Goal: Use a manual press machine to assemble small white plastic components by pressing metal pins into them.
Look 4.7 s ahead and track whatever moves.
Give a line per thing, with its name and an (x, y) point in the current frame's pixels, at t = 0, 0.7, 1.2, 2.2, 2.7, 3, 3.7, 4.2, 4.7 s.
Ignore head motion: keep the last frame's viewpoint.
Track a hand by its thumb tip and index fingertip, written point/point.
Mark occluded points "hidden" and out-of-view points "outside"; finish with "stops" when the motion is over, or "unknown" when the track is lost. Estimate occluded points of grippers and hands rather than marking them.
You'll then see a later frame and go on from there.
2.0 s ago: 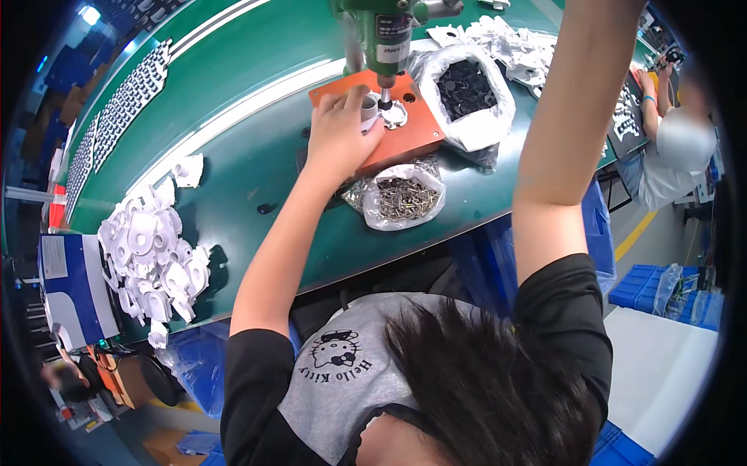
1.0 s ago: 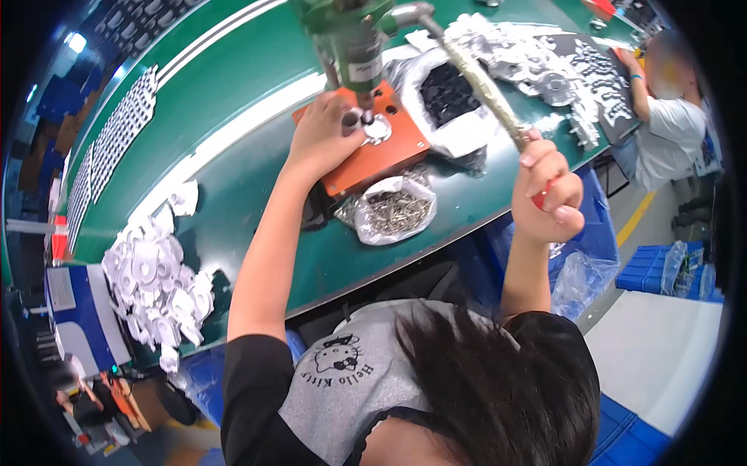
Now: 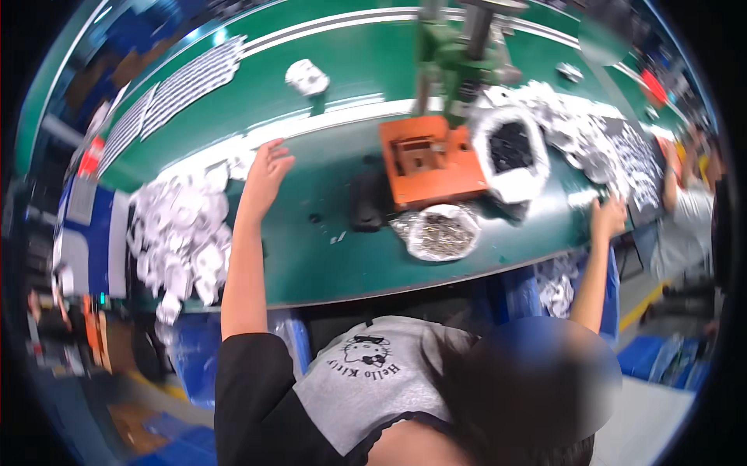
white plastic housing with tube: hidden (221, 255) (337, 244) (383, 209) (423, 148) stops
white plastic plate with pegs: hidden (572, 186) (443, 245) (393, 218) (439, 156) (445, 157) stops
left hand: (289, 159)/(281, 140) (230, 264)/(226, 250) (309, 222)/(320, 213) (382, 235)/(374, 215) (417, 164)/(420, 156) (428, 171)/(428, 156) (440, 187)/(433, 158) stops
right hand: (597, 201)/(611, 190) (583, 194)/(584, 188) (435, 204)/(422, 198) (399, 198)/(403, 184) (487, 136)/(496, 133) (495, 135)/(496, 135) (445, 141)/(452, 144) (441, 145)/(450, 121) (460, 231)/(461, 225)

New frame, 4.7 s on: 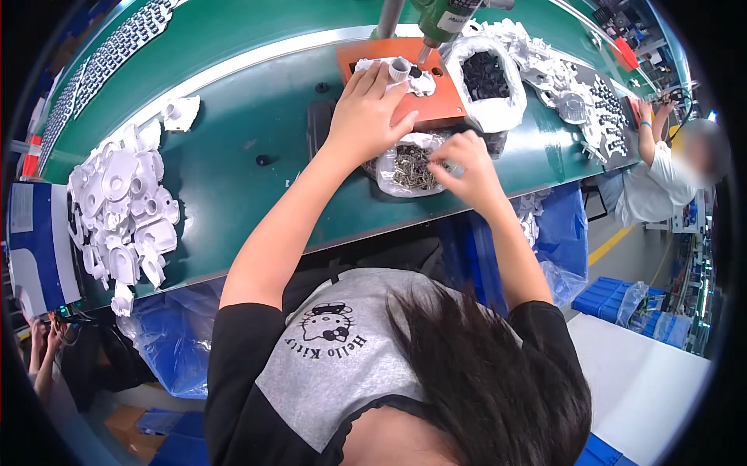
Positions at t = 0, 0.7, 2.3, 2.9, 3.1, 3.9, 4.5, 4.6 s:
press lever with red grip: hidden hidden hidden hidden (568, 54) outside outside outside
white plastic housing with tube: (399, 75) (399, 74) (407, 78) (390, 80) (380, 81) (384, 83) (291, 21) (291, 21)
white plastic plate with pegs: (421, 86) (421, 86) (424, 85) (413, 86) (409, 86) (386, 94) hidden hidden
left hand: (412, 113)/(404, 82) (411, 113)/(403, 81) (412, 114)/(407, 85) (407, 118)/(403, 89) (396, 117)/(393, 88) (382, 82)/(381, 51) (188, 90)/(172, 87) (190, 98)/(177, 95)
right hand: (436, 165)/(437, 158) (451, 131)/(453, 122) (462, 85)/(456, 68) outside (655, 185)/(638, 177) (546, 5)/outside (562, 104)/(577, 91) (562, 105)/(576, 91)

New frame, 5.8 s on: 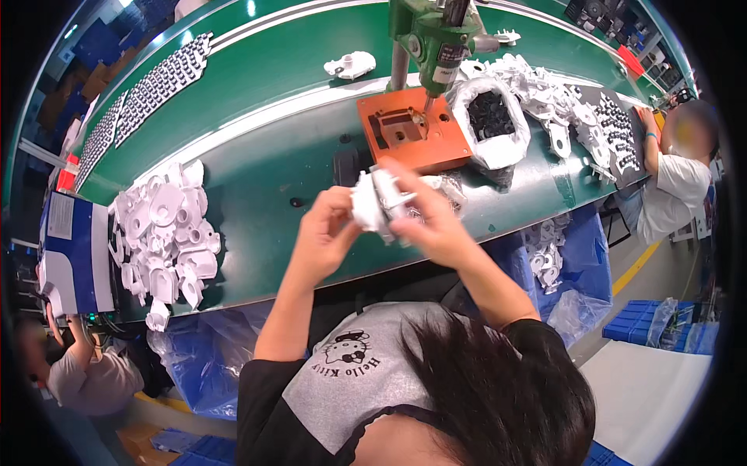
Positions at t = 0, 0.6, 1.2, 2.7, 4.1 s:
white plastic housing with tube: (369, 204) (369, 197) (419, 132) (404, 122) (402, 129)
white plastic plate with pegs: (391, 198) (378, 211) (418, 136) (430, 132) (428, 132)
left hand: (361, 220)/(352, 206) (364, 213)/(354, 196) (392, 156)/(395, 144) (423, 161)/(417, 131) (422, 149)/(414, 120)
right hand: (390, 225)/(384, 161) (377, 221)/(366, 175) (479, 124)/(483, 117) (436, 115)/(436, 111) (440, 190)/(445, 186)

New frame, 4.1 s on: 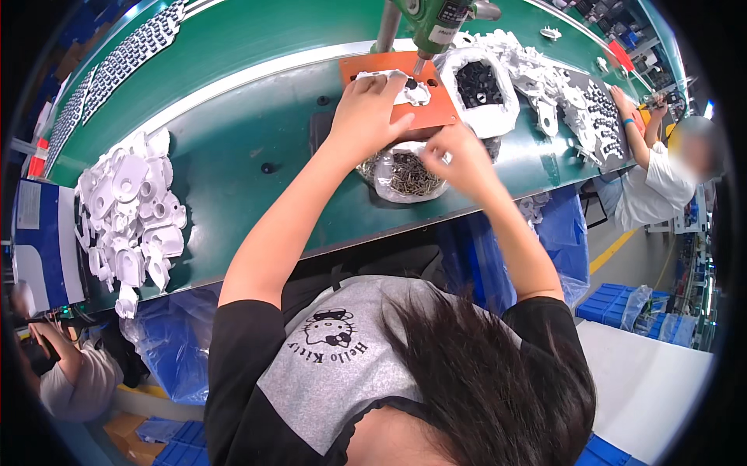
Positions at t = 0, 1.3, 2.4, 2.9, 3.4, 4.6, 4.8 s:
press lever with red grip: hidden hidden hidden hidden (564, 85) outside outside
small metal pin: hidden (424, 147) (415, 80) hidden hidden hidden hidden
left hand: (408, 113)/(401, 82) (397, 118)/(390, 86) (399, 116)/(395, 83) (397, 122)/(391, 102) (390, 120)/(385, 102) (400, 111)/(389, 70) (396, 107)/(387, 67)
right hand: (426, 157)/(431, 153) (427, 155)/(428, 146) (417, 81)/(409, 67) outside (629, 170)/(608, 162) outside outside

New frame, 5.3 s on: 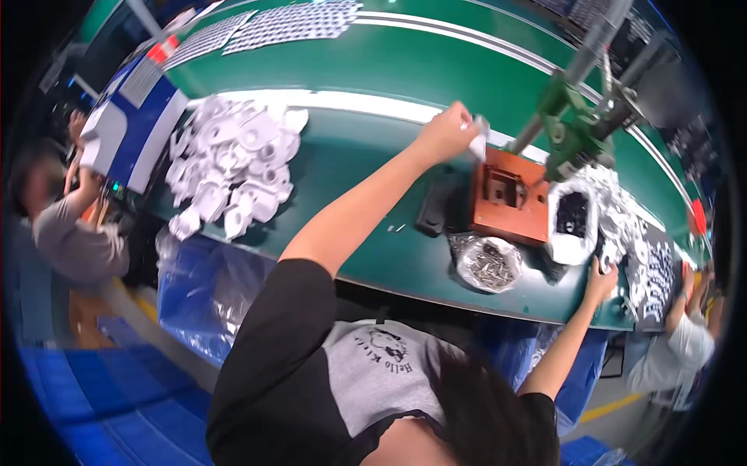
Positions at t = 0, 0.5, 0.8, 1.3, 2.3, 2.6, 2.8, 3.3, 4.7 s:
white plastic housing with tube: (479, 136) (468, 100) stops
white plastic housing with tube: hidden (244, 124) (258, 123) (417, 239) (457, 242) (486, 230) (509, 204) (515, 185) (510, 188)
white plastic plate with pegs: (608, 256) (619, 265) (617, 269) (461, 243) (467, 244) (498, 239) (522, 219) (527, 199) (519, 202)
left hand: (479, 134)/(465, 120) (256, 119)/(232, 106) (253, 114)/(250, 110) (426, 194)/(424, 205) (443, 213)/(446, 216) (469, 245)/(470, 225) (485, 214)/(495, 201) (506, 200)/(506, 185) (504, 229)/(508, 193)
right hand: (595, 257)/(610, 261) (612, 259)/(614, 268) (619, 280)/(620, 275) (450, 269)/(478, 215) (446, 259)/(466, 223) (516, 229)/(515, 212) (563, 222)/(567, 216) (568, 220)/(569, 214) (523, 211)/(522, 196)

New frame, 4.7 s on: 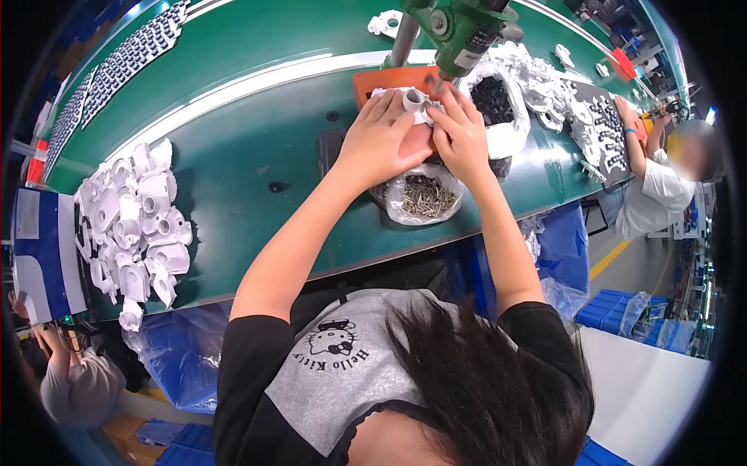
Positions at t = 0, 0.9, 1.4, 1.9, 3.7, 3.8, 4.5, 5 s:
white plastic housing with tube: (386, 23) (407, 24) hidden hidden hidden hidden hidden hidden
small metal pin: hidden hidden hidden hidden (458, 132) (452, 135) (428, 130) (435, 94)
right hand: (438, 122)/(430, 107) (418, 42)/(418, 37) (457, 56)/(449, 44) (429, 98)/(436, 80) (456, 143)/(461, 135) (455, 138)/(460, 130) (431, 133)/(429, 128) (440, 96)/(438, 93)

